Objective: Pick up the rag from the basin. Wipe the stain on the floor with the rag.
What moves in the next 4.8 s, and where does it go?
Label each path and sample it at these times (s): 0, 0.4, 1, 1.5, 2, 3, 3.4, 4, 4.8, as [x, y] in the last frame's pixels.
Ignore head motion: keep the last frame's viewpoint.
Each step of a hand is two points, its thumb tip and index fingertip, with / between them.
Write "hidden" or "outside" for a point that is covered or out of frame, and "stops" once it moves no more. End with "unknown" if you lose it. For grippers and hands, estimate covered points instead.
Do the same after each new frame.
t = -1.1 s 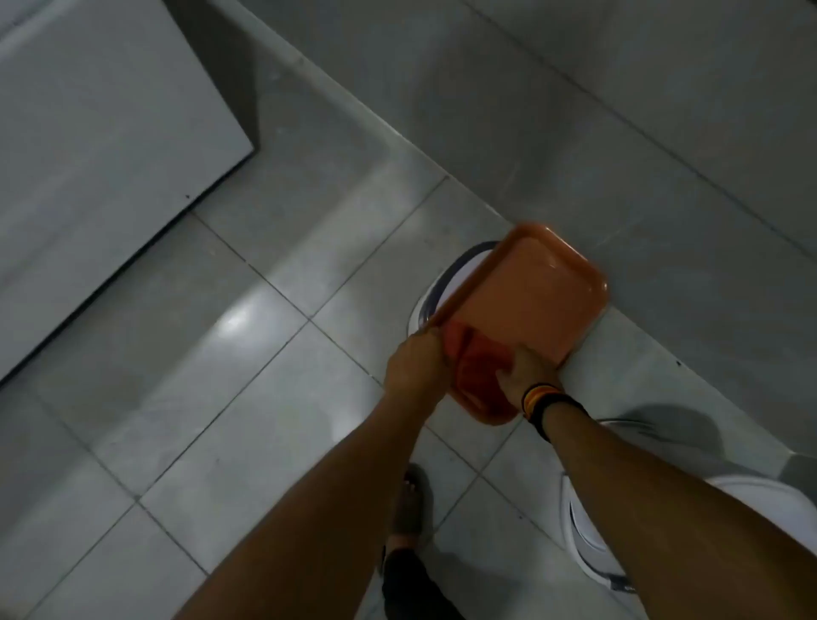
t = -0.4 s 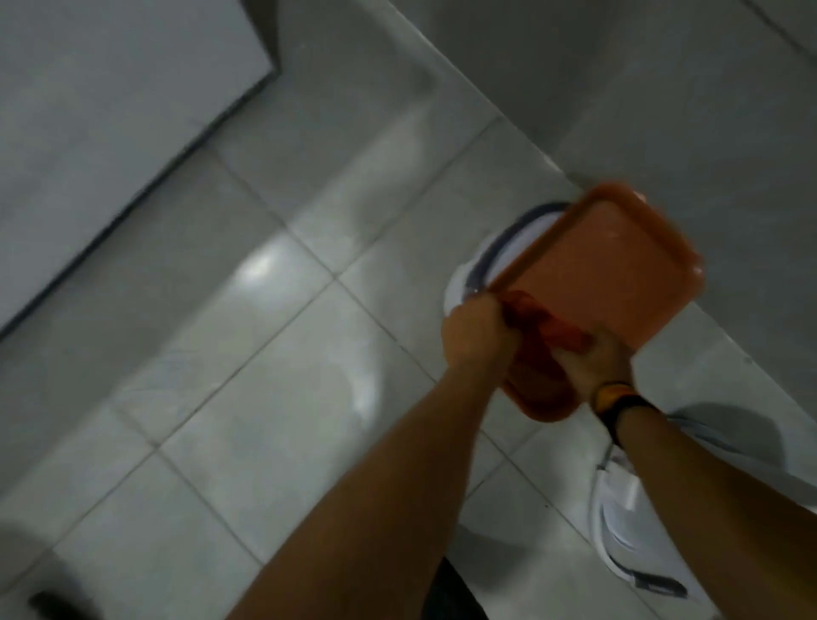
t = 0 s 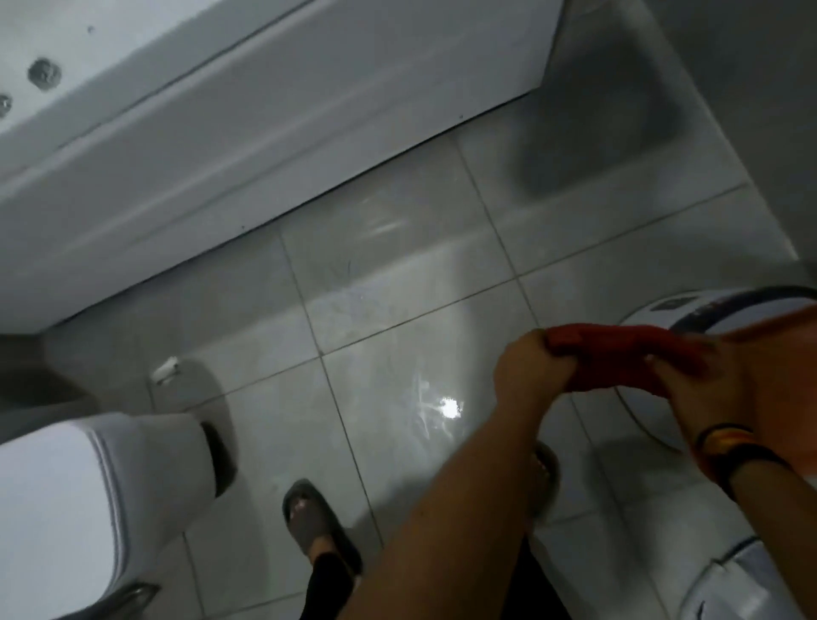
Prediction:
red rag: [618, 357] [410, 394] [405, 383] [416, 379] [427, 372] [386, 315] [343, 306] [363, 296] [347, 260]
left hand: [573, 353]/[558, 346] [385, 407]/[379, 406] [334, 382]/[326, 368] [327, 365]/[314, 349] [325, 364]/[312, 349] [318, 347]/[303, 334] stops
right hand: [643, 362]/[669, 348] [426, 367]/[435, 359] [384, 377]/[415, 362] [404, 381]/[417, 359] [416, 376]/[422, 352] [379, 319]/[374, 298] [337, 310]/[332, 289] [357, 302]/[349, 284] [333, 265]/[333, 243]

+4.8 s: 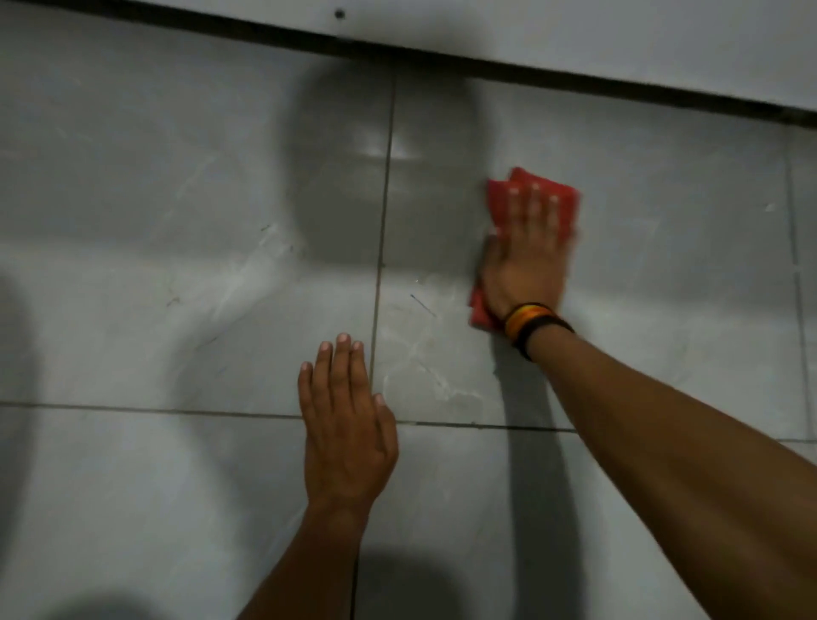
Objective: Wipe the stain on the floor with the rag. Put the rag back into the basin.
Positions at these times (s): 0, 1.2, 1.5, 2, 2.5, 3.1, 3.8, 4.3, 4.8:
red rag: [525, 239] [426, 344] [561, 374] [503, 398] [411, 388] [391, 254] [396, 456] [452, 544] outside
left hand: [373, 396]/[348, 347] [368, 395]/[347, 346] [302, 427]/[280, 377] [301, 424]/[279, 374] [299, 425]/[278, 377] [304, 424]/[284, 376] [398, 535]/[340, 497] [400, 618]/[376, 590] unknown
right hand: [490, 233]/[510, 188] [410, 356]/[408, 304] [531, 370]/[550, 325] [475, 398]/[480, 346] [389, 396]/[385, 343] [365, 258]/[361, 209] [425, 421]/[438, 350] [494, 526]/[502, 504] outside

